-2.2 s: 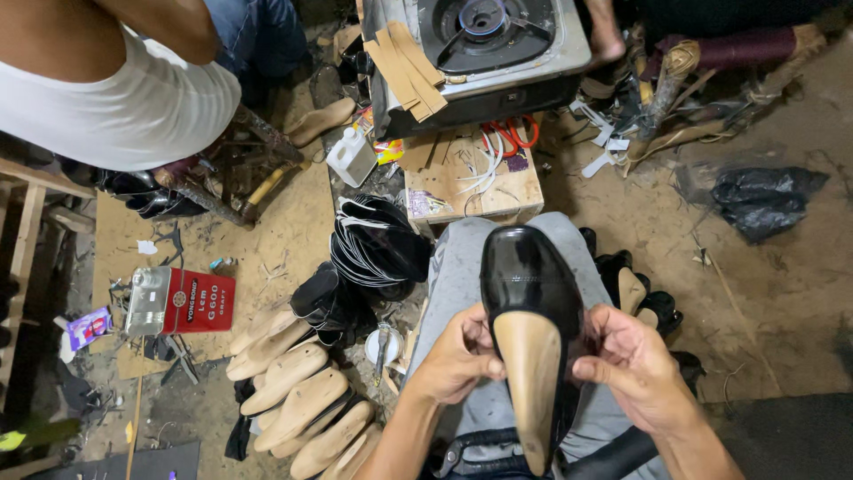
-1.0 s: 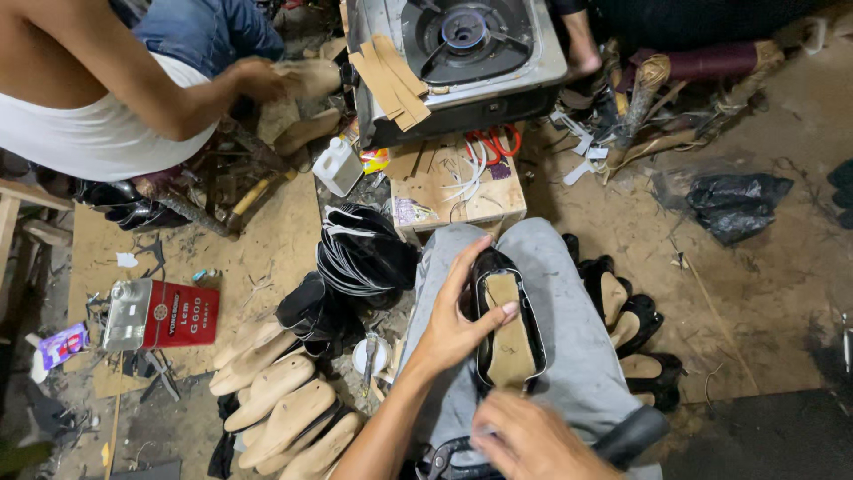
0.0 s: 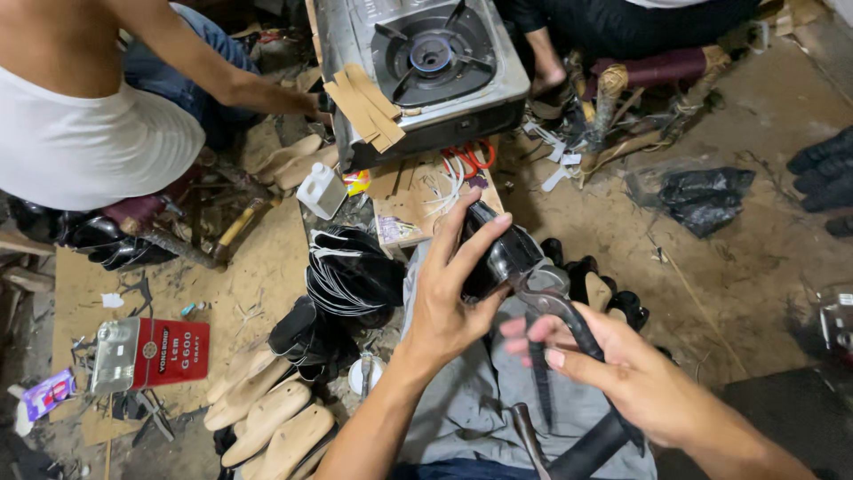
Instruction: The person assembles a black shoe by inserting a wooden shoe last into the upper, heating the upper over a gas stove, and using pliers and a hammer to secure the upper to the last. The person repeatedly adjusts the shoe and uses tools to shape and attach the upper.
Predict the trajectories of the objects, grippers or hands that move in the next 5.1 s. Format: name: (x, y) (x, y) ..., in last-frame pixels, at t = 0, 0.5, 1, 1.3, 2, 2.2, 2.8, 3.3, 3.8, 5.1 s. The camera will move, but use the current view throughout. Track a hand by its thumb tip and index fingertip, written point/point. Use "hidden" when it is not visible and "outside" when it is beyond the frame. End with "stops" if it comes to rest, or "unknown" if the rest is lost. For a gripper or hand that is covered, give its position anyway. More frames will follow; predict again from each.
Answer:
black shoe upper on a wooden last: (500, 253) (494, 243) (494, 332) (494, 331) (492, 334) (497, 334) (494, 340) (487, 272) (483, 321) (445, 307)
black-handled lasting pliers: (553, 327) (520, 280) (505, 445) stops
left hand: (511, 282)/(506, 215) (498, 272)/(498, 206) (486, 298)/(476, 253) (488, 310)/(482, 267) (483, 323)/(479, 280) (495, 327)/(489, 278) (485, 305)/(474, 258) (497, 306)/(471, 234) (489, 335)/(430, 265) (389, 289)/(409, 278)
right hand: (553, 355)/(536, 338) (502, 297)/(505, 295) (523, 325)/(530, 301) (516, 300)/(510, 272) (505, 314)/(491, 280) (507, 317)/(499, 280) (506, 298)/(500, 272) (521, 301)/(517, 253) (504, 350)/(517, 314) (495, 340)/(462, 280)

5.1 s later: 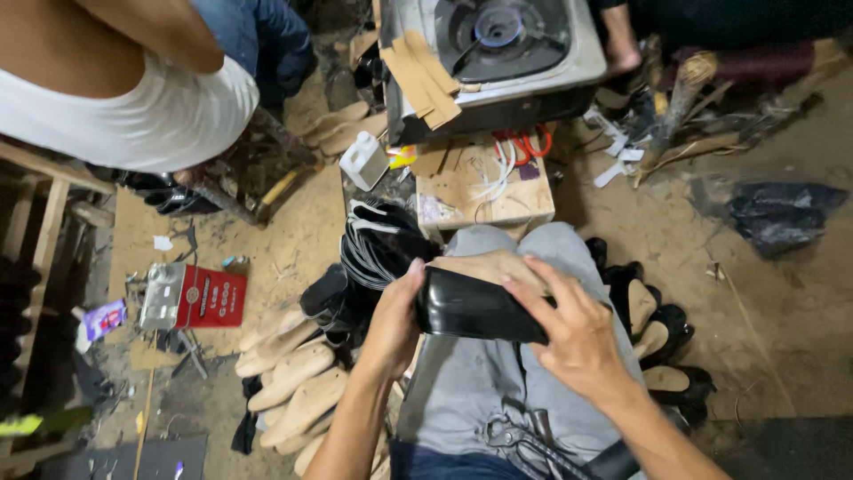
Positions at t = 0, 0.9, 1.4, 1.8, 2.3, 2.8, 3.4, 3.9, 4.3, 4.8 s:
black shoe upper on a wooden last: (485, 299) (513, 284) (534, 278) (535, 270) (523, 273) (515, 278) (518, 264) (524, 266) (526, 260) (528, 258)
black-handled lasting pliers: (528, 447) (528, 447) (540, 430) (566, 341) (571, 301) (519, 330) (513, 318) (552, 290) (556, 282) (579, 267)
left hand: (430, 273)/(450, 264) (479, 307)/(469, 263) (509, 290)/(529, 254) (506, 291)/(528, 251) (480, 307)/(489, 265) (472, 315)/(489, 280) (498, 280)/(492, 248) (508, 281)/(509, 240) (519, 271)/(518, 224) (529, 260)/(529, 223)
right hand: (532, 339)/(507, 274) (538, 357)/(530, 324) (534, 438)/(537, 425) (558, 337)/(543, 328) (550, 310)/(554, 316) (511, 353)/(523, 337) (515, 338)/(528, 322) (568, 321)/(568, 305) (575, 313)/(575, 300) (583, 306)/(581, 290)

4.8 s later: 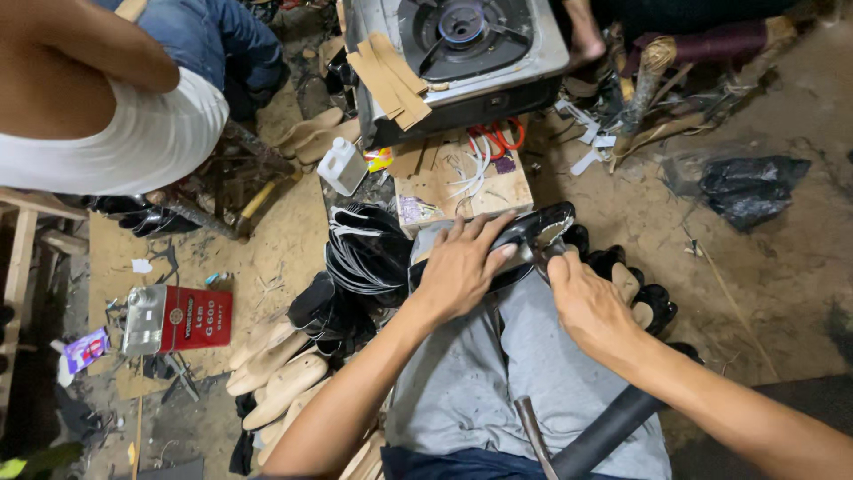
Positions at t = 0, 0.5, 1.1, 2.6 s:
black shoe upper on a wooden last: (507, 249) (495, 254) stops
black-handled lasting pliers: (554, 253) (535, 259) (498, 428) (510, 421)
hammer with black handle: (593, 443) (593, 443) (593, 443) (552, 269)
left hand: (507, 251)/(505, 214) (510, 239)/(509, 214) (511, 250)/(510, 212) (494, 274)/(497, 243)
right hand: (563, 292)/(560, 276) (559, 293)/(555, 276) (593, 436)/(574, 409) (528, 301)/(537, 297)

